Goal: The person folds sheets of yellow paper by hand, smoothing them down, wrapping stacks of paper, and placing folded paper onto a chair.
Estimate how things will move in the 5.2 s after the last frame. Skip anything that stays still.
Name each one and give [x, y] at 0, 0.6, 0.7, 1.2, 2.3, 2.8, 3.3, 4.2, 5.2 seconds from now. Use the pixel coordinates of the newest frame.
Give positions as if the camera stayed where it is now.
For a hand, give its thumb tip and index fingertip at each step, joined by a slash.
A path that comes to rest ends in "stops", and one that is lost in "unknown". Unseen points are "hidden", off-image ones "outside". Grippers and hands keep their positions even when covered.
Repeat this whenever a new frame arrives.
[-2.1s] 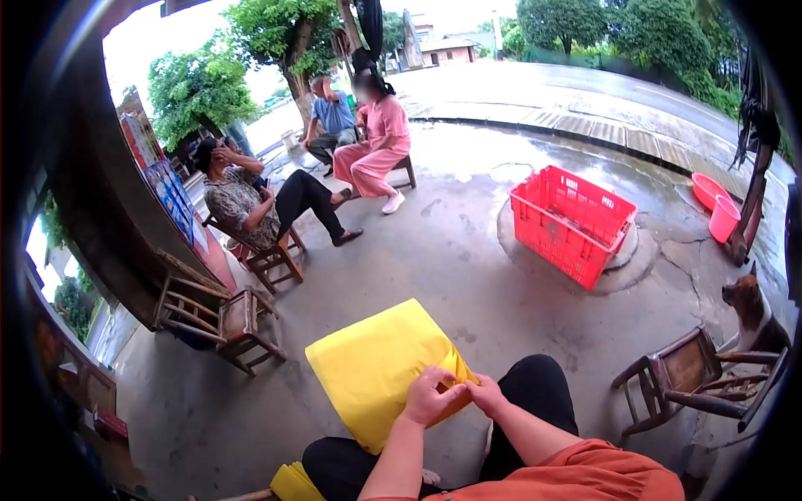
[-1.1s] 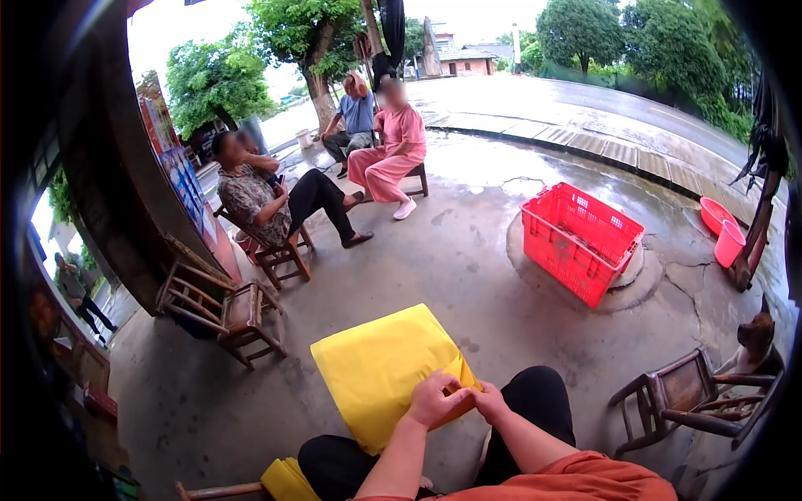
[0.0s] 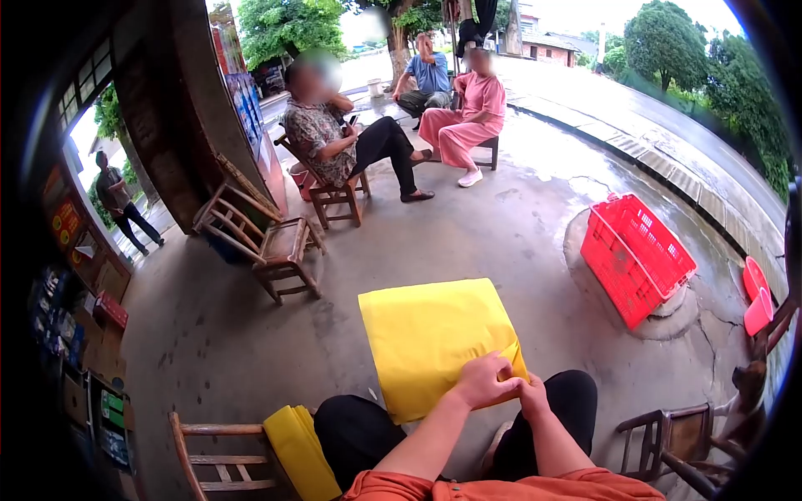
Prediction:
yellow paper sheets: [437, 342] [439, 340] [437, 340] [447, 342] [453, 343] stops
left hand: [520, 381]/[506, 375] [522, 379]/[508, 371] [521, 379]/[508, 371] [518, 378]/[509, 371] [515, 380]/[510, 372] [513, 378]/[509, 371] [513, 379]/[510, 370] [511, 383]/[509, 348] [511, 384]/[508, 372]

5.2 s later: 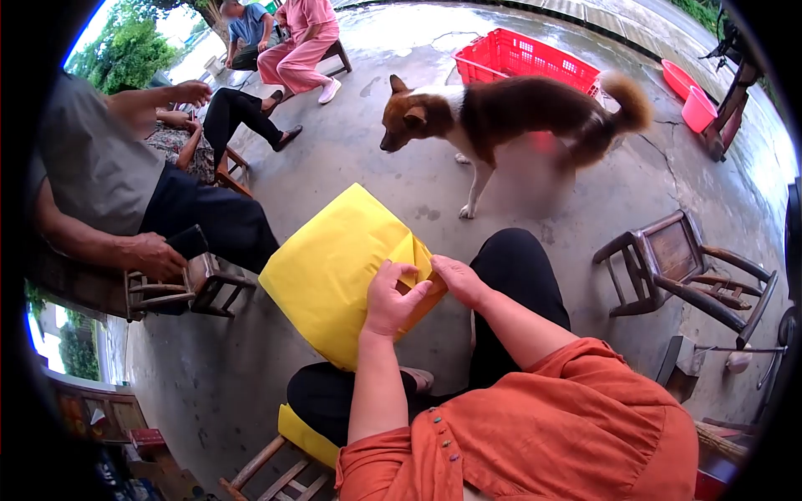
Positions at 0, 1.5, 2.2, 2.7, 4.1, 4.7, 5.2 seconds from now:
right hand: [434, 256]/[423, 266] [422, 271]/[419, 278] [424, 270]/[422, 267] [426, 277]/[421, 274] [422, 270]/[423, 277] stops

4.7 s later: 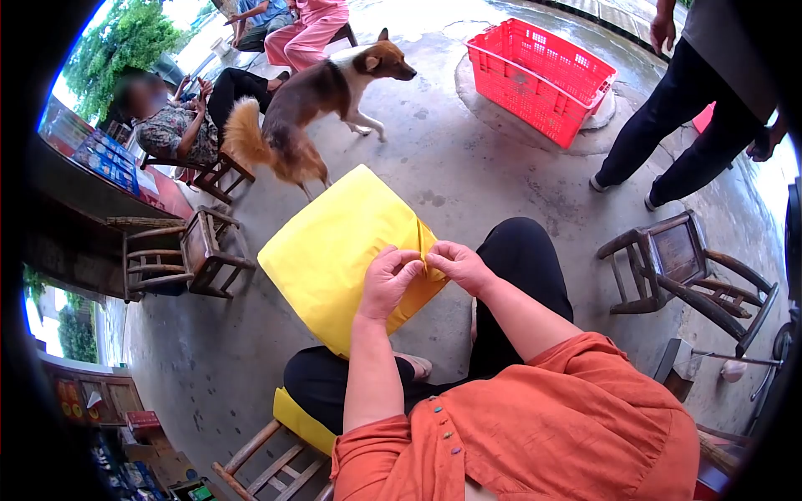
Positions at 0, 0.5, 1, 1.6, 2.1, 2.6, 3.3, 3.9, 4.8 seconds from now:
left hand: [422, 265]/[419, 260] [422, 265]/[419, 259] [420, 263]/[418, 259] [421, 264]/[418, 258] [415, 260]/[413, 260] [407, 253]/[408, 258] [402, 252]/[406, 254] [398, 281]/[380, 243] [309, 315]/[304, 311]

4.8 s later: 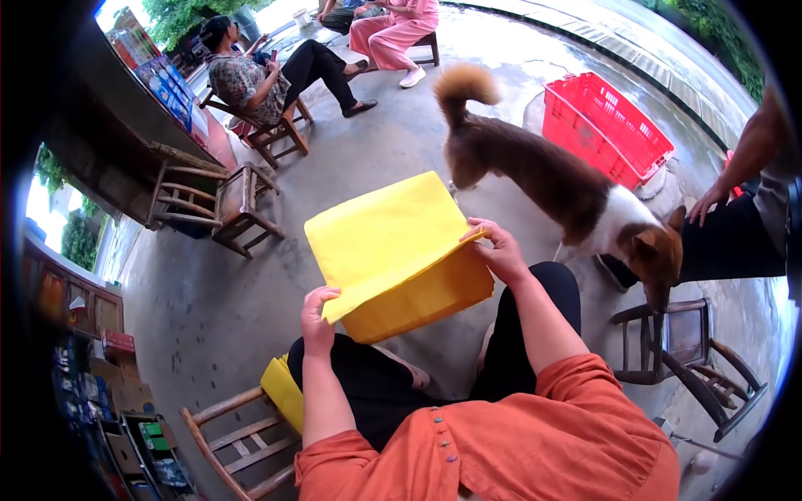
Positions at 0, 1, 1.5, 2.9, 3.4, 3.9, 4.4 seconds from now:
yellow paper sheets: [388, 239] [392, 262] [393, 261] [385, 249] [386, 246] [387, 253] [396, 254]
right hand: [468, 248]/[466, 240] [469, 277]/[460, 262] [445, 219]/[454, 202] [478, 265]/[458, 260] [478, 271]/[470, 260] [472, 240]/[465, 237] [499, 255]/[493, 253]

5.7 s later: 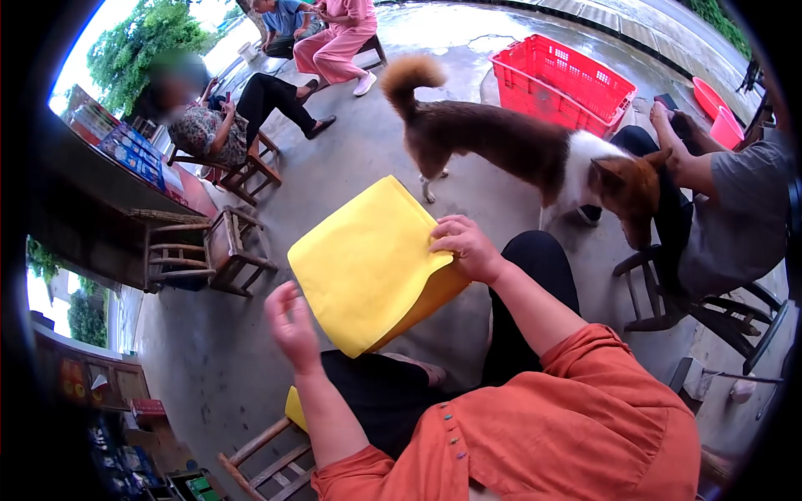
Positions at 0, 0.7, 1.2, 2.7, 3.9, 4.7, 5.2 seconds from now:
left hand: [312, 304]/[302, 289] [437, 268]/[434, 266] [446, 275]/[439, 268] [443, 265]/[454, 257] [453, 267]/[448, 264] [451, 266]/[445, 264] [439, 263]/[436, 263]
right hand: [447, 256]/[435, 249] [456, 257]/[452, 244] [457, 260]/[457, 255] [469, 256]/[464, 257] [458, 260]/[457, 257] [454, 262]/[456, 258] [462, 252]/[454, 237]

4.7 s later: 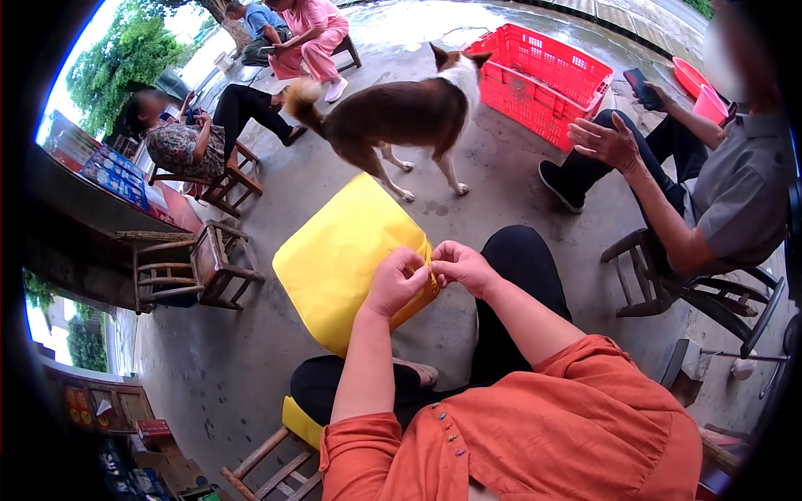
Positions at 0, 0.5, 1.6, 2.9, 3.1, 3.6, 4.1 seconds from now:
yellow paper sheets: [351, 257] [350, 256] [340, 266] [350, 285] [348, 285] [351, 286] [336, 264]
left hand: [426, 269]/[420, 268] [414, 267]/[412, 267] [324, 324]/[312, 303] [331, 335]/[317, 316] [328, 334]/[314, 315] [329, 340]/[318, 324] [311, 327]/[312, 340]
right hand: [430, 264]/[433, 260] [437, 254]/[427, 239] [421, 229]/[425, 233] [425, 275]/[400, 251] [426, 267]/[397, 249] [429, 265]/[409, 261] [404, 234]/[406, 229]

